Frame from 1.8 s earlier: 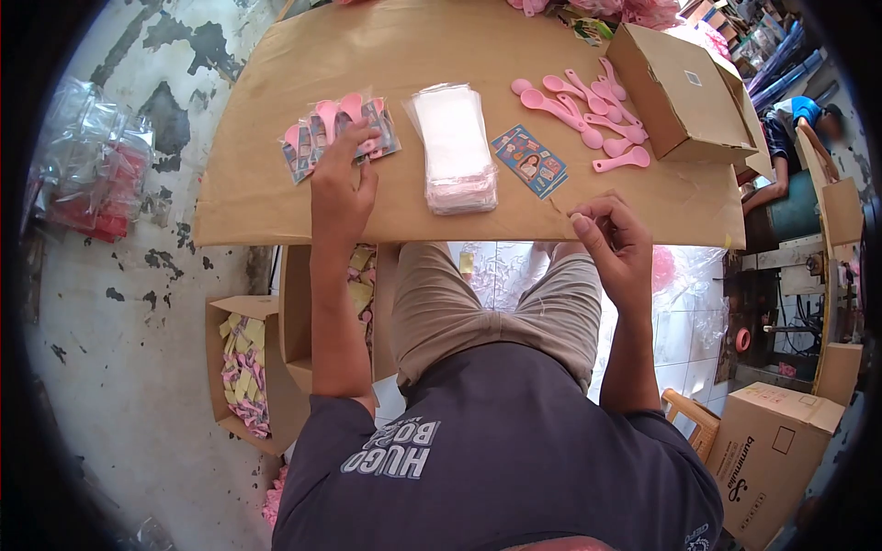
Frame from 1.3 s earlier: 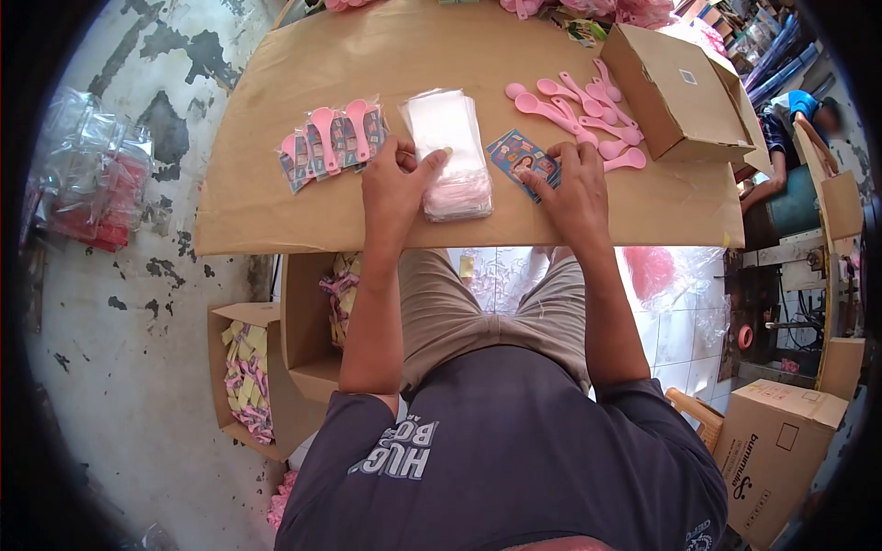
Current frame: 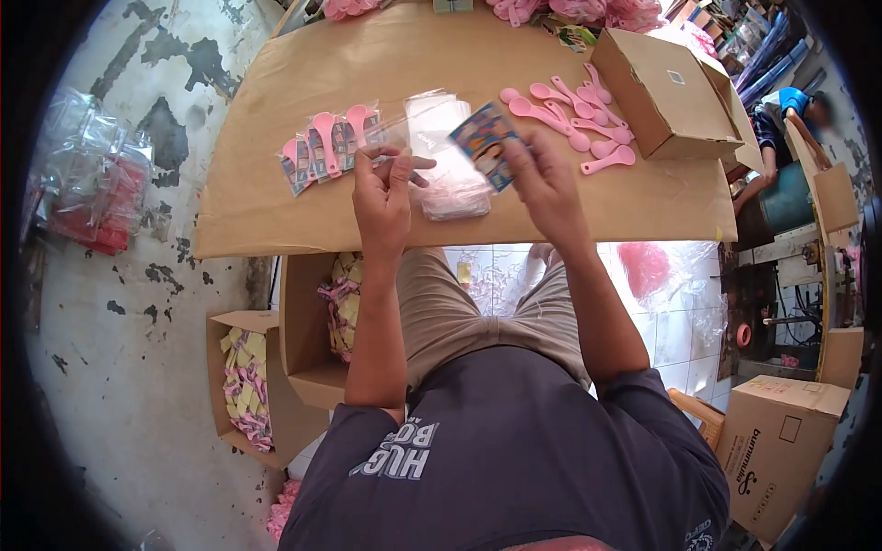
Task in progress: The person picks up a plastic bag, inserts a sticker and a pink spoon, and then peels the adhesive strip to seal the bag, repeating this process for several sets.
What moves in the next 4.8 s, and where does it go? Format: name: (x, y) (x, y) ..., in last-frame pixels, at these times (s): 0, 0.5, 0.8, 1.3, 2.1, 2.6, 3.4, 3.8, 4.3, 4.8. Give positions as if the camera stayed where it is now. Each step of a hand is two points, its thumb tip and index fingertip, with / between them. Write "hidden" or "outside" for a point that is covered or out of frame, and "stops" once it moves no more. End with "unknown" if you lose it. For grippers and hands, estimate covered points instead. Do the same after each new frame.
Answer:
clear plastic bag: (390, 145) (357, 162) (361, 163) (411, 178) (459, 190) (484, 185) (485, 199) (489, 219) (463, 204) (391, 221)
blue sticker sheet: (488, 145) (478, 157) (487, 160) (473, 179) (486, 201) (509, 188) (474, 191) (473, 210) (451, 196) (364, 211)
left hand: (403, 150)/(399, 148) (368, 150)/(367, 144) (377, 154)/(377, 147) (412, 162)/(420, 136) (445, 163)/(469, 148) (449, 163)/(466, 140) (498, 195)/(497, 156) (471, 178)/(456, 119) (457, 174)/(464, 141) (351, 183)/(364, 161)
right hand: (520, 138)/(511, 148) (495, 155)/(498, 163) (506, 163)/(507, 169) (494, 184)/(489, 191) (519, 201)/(515, 202) (541, 197)/(535, 197) (504, 194)/(496, 192) (499, 217)/(507, 226) (500, 217)/(519, 205) (630, 200)/(627, 182)

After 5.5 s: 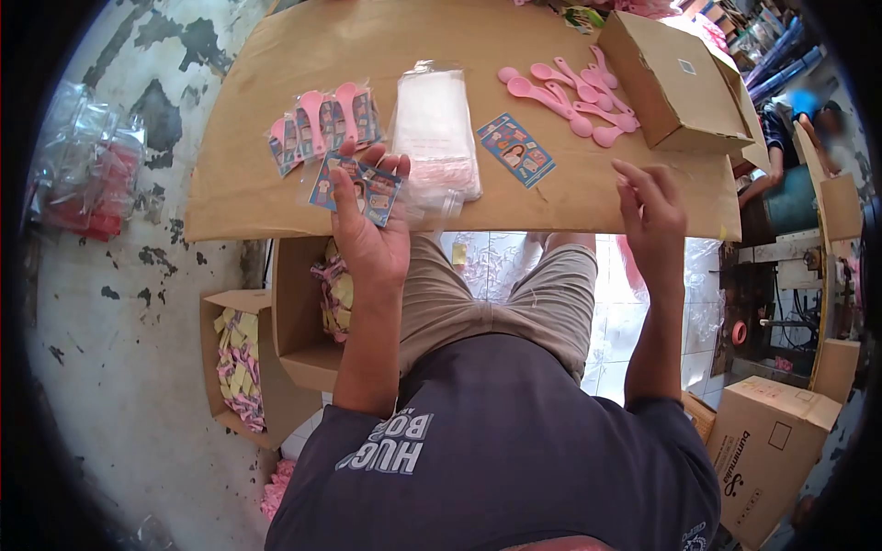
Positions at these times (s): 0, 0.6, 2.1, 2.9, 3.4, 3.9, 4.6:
clear plastic bag: (379, 194) (385, 190) (463, 193) (473, 212) (503, 221) (490, 240) (504, 247)
blue sticker sheet: (356, 190) (374, 189) (451, 181) (470, 200) (501, 237) (486, 258) (494, 263)
pink plastic spoon: (536, 178) (454, 212) (441, 182) (466, 189) (506, 199) (498, 224) (510, 228)
left hand: (332, 170)/(348, 143) (354, 176)/(374, 140) (465, 178)/(490, 163) (464, 170)/(513, 169) (502, 208)/(505, 167) (499, 228)/(486, 165) (504, 234)/(497, 181)
right hand: (617, 189)/(613, 170) (518, 222)/(519, 215) (500, 220)/(527, 195) (504, 215)/(487, 194) (519, 210)/(531, 164) (513, 182)/(511, 155) (621, 154)/(629, 144)

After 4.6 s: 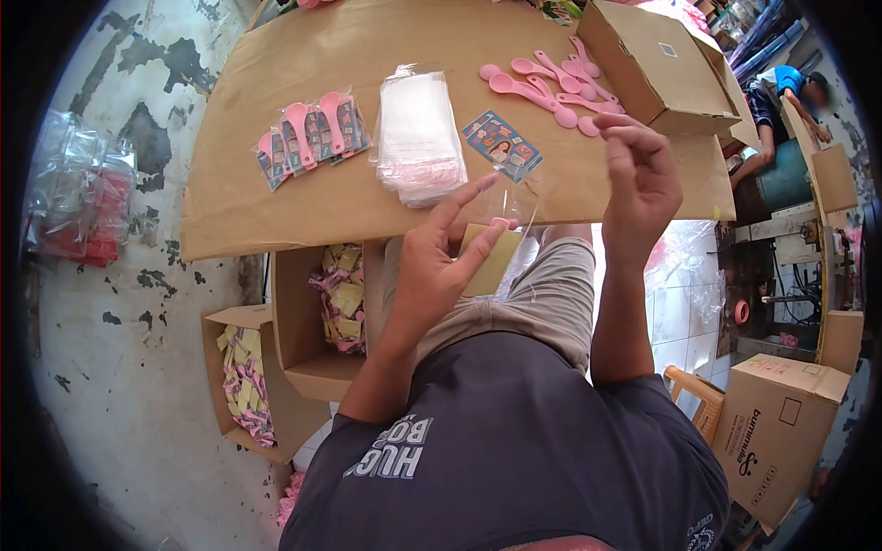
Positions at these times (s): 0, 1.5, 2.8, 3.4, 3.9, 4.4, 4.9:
clear plastic bag: (496, 244) (489, 233) (488, 227) (334, 123) (332, 122) (304, 133) (306, 136)
blue sticker sheet: (487, 260) (489, 235) (489, 233) (334, 126) (334, 125) (302, 136) (306, 139)
pink plastic spoon: (500, 225) (491, 204) hidden (330, 121) (331, 117) (309, 125) (308, 131)
pile of bagged spoon sets: (310, 138) (310, 138) (310, 138) (310, 138) (295, 140) (269, 143) (270, 145)
left hand: (494, 230)/(484, 178) (480, 207)/(484, 189) (481, 237)/(478, 199) (298, 146)/(302, 116) (346, 137)/(337, 103) (319, 135)/(313, 106) (393, 121)/(379, 127)
right hand: (605, 141)/(612, 131) (516, 206)/(508, 199) (508, 204)/(522, 164) (542, 215)/(547, 209) (553, 223)/(556, 220) (554, 163)/(566, 153) (511, 147)/(537, 135)

